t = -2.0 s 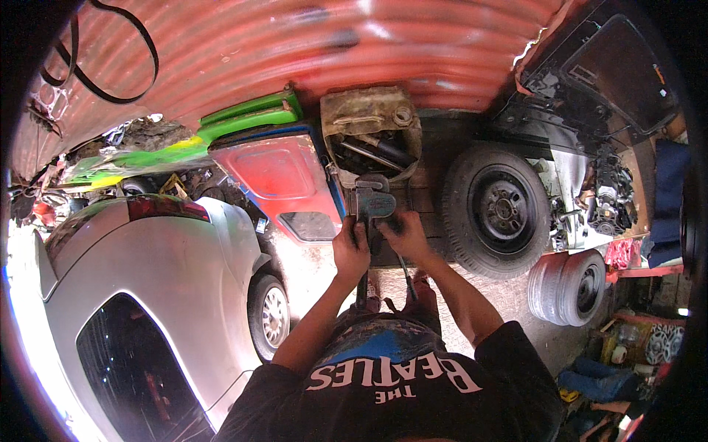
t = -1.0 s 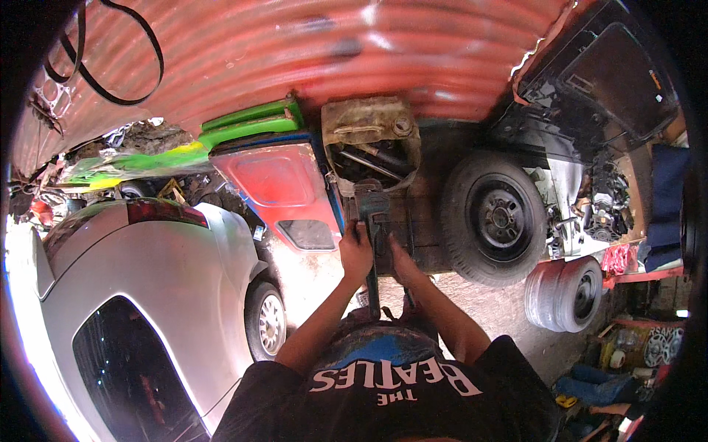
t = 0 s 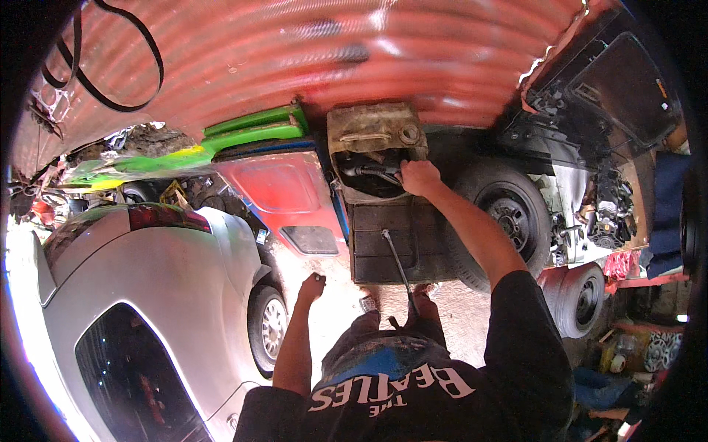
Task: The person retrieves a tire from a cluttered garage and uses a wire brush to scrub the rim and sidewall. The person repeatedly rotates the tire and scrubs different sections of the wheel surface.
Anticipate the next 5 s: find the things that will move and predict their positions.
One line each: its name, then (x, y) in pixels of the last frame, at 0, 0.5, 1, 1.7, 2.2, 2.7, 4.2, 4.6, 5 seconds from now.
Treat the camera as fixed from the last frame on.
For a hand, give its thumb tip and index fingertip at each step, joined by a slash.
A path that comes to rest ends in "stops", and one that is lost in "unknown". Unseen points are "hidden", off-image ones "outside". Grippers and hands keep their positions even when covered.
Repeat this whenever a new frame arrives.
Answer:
long silver spanner: (398, 265) (398, 265) (398, 265) (397, 259) (389, 257) (391, 258) (408, 187) (401, 174) (398, 179)
left hand: (324, 281)/(321, 279) (323, 300)/(317, 300) (339, 290)/(333, 292) (338, 273)/(340, 273) (366, 233)/(363, 225) (367, 213)/(375, 215) (340, 252)/(342, 253) (332, 261)/(335, 260) (328, 265)/(331, 266)
right hand: (398, 175)/(409, 168) (393, 176)/(394, 164) (405, 232)/(411, 225) (397, 268)/(402, 260) (394, 270)/(400, 264) (399, 274)/(402, 266) (427, 213)/(436, 211) (410, 176)/(416, 161) (410, 174)/(415, 164)

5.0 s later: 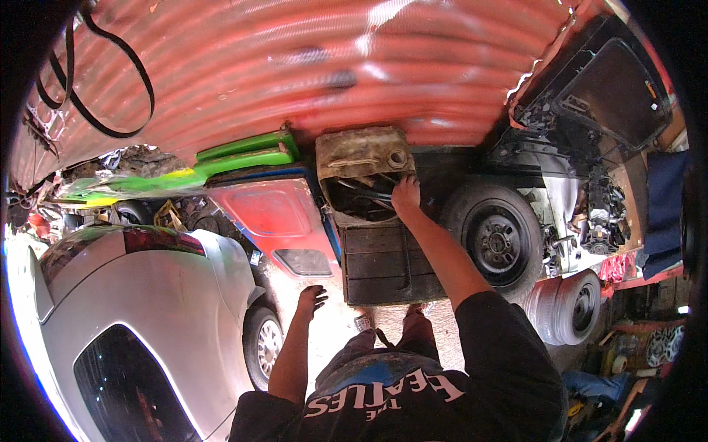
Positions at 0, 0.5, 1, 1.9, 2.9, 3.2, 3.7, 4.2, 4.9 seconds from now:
dark L-shaped lug wrench: (407, 256) (407, 256) (405, 254) (389, 279) (369, 211) (357, 192) (355, 194) (368, 195) hidden
left hand: (319, 286)/(322, 287) (321, 288)/(323, 293) (302, 305)/(305, 309) (362, 251)/(356, 241) (292, 264)/(293, 266) (293, 303)/(294, 302) (298, 325)/(297, 328) (298, 330)/(298, 332) (300, 305)/(296, 303)
right hand: (397, 193)/(402, 182) (404, 241)/(406, 232) (403, 268)/(409, 265) (408, 297)/(414, 286) (389, 228)/(397, 227) (360, 205)/(367, 202) (357, 214)/(362, 203) (366, 233)/(369, 212) (464, 338)/(469, 335)

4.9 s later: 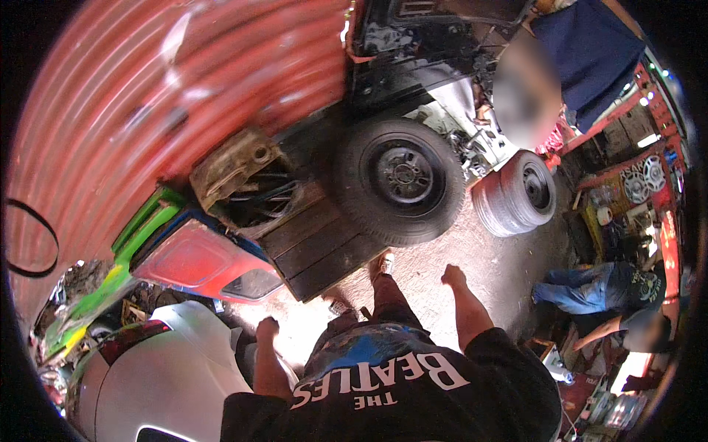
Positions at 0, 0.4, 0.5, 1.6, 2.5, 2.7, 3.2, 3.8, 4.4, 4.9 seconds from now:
tire on black steel rim: (400, 179) (440, 182) (439, 179) (438, 171) (460, 155) (450, 161) (451, 153) stops
elongated silver engine part: hidden hidden hidden (469, 146) (469, 146) (469, 146) (469, 146) (469, 146) (469, 146) (479, 133)
left hand: (281, 320)/(278, 320) (349, 219)/(337, 209) (355, 214)/(342, 200) (405, 191)/(379, 177) (433, 187)/(419, 178) (437, 195)/(414, 182) (438, 197)/(413, 181) (438, 192)/(410, 179) (425, 194)/(395, 176) (428, 194)/(397, 177)
right hand: (445, 276)/(449, 270) (464, 202)/(468, 196) (461, 198)/(464, 192) (454, 182)/(452, 183) (460, 178)/(460, 178) (471, 166)/(469, 165) (476, 163)/(484, 147) (476, 162)/(479, 146) (491, 165)/(493, 156) (456, 157)/(461, 160)

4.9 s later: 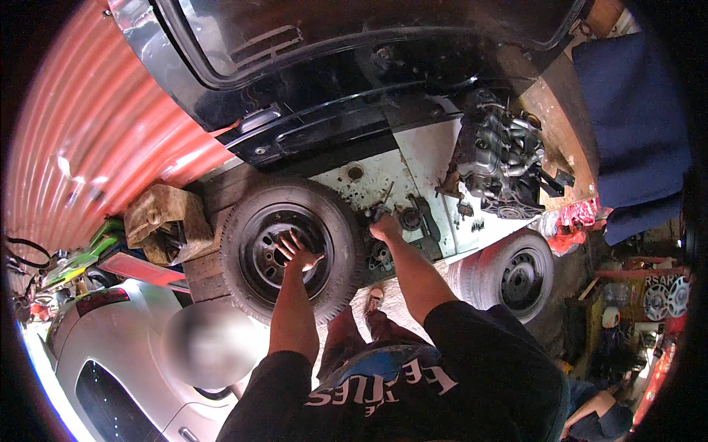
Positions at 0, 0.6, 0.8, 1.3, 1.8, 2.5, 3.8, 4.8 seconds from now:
tire on black steel rim: (291, 250) (291, 250) (291, 250) (291, 250) (291, 250) (291, 250) (268, 260) (257, 264)
orange-handled wire brush: hidden hidden hidden hidden (382, 220) (392, 207) (263, 218) (256, 259)
elongated silver engine part: (381, 212) (397, 197) (415, 186) (393, 192) (393, 192) (393, 192) hidden hidden
left hand: (323, 259)/(294, 234) (325, 260)/(295, 233) (335, 252)/(304, 224) (323, 253)/(296, 238) (325, 261)/(291, 235) (322, 258)/(289, 234) (223, 256)/(225, 256) (225, 248)/(231, 252)
right hand: (368, 224)/(381, 226) (388, 200)/(395, 206) (401, 191)/(411, 186) (389, 211)/(392, 202) (386, 233)/(389, 232) (386, 211)/(395, 203) (256, 217)/(264, 213) (255, 244)/(259, 238)

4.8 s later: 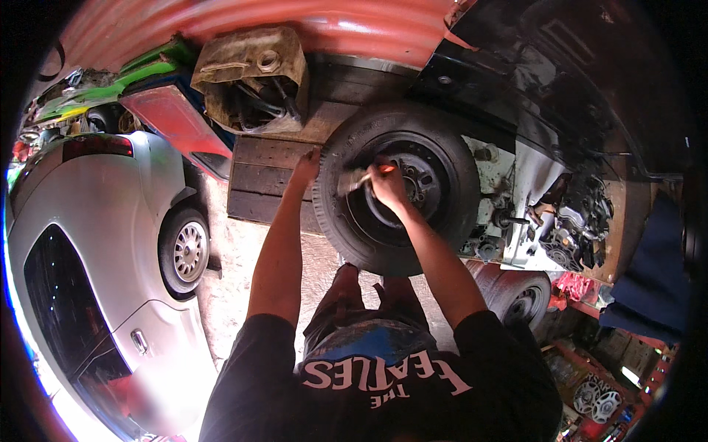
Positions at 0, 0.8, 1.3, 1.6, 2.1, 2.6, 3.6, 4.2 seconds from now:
tire on black steel rim: (396, 189) (406, 188) (400, 185) (410, 183) (403, 180) (406, 184) stops
orange-handled wire brush: (364, 177) (371, 181) (363, 174) (375, 164) (363, 196) (370, 168) (454, 172) (409, 141)
left hand: (319, 144)/(313, 151) (342, 119)/(339, 128) (348, 153)/(325, 129) (354, 157)/(327, 125) (354, 158)/(326, 128) (352, 158)/(325, 128) (351, 155)/(325, 125) (344, 155)/(321, 126)
right hand: (375, 161)/(379, 157) (380, 161)/(385, 165) (379, 153)/(381, 155) (385, 149)/(388, 155) (366, 175)/(373, 178) (365, 167)/(370, 165) (450, 174)/(455, 163) (413, 146)/(411, 134)

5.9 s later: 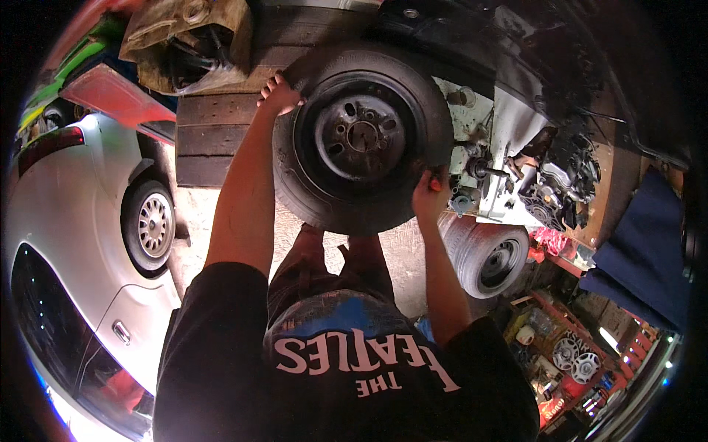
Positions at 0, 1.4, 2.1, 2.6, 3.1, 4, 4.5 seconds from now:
orange-handled wire brush: (429, 176) (330, 159) (354, 173) (341, 104) (332, 125) (362, 83) (335, 107)
right hand: (413, 175)/(421, 170) (328, 169)/(333, 165) (348, 181)/(357, 180) (352, 88)/(350, 97) (350, 95)/(350, 104) (363, 75)/(356, 81) (342, 90)/(337, 94)

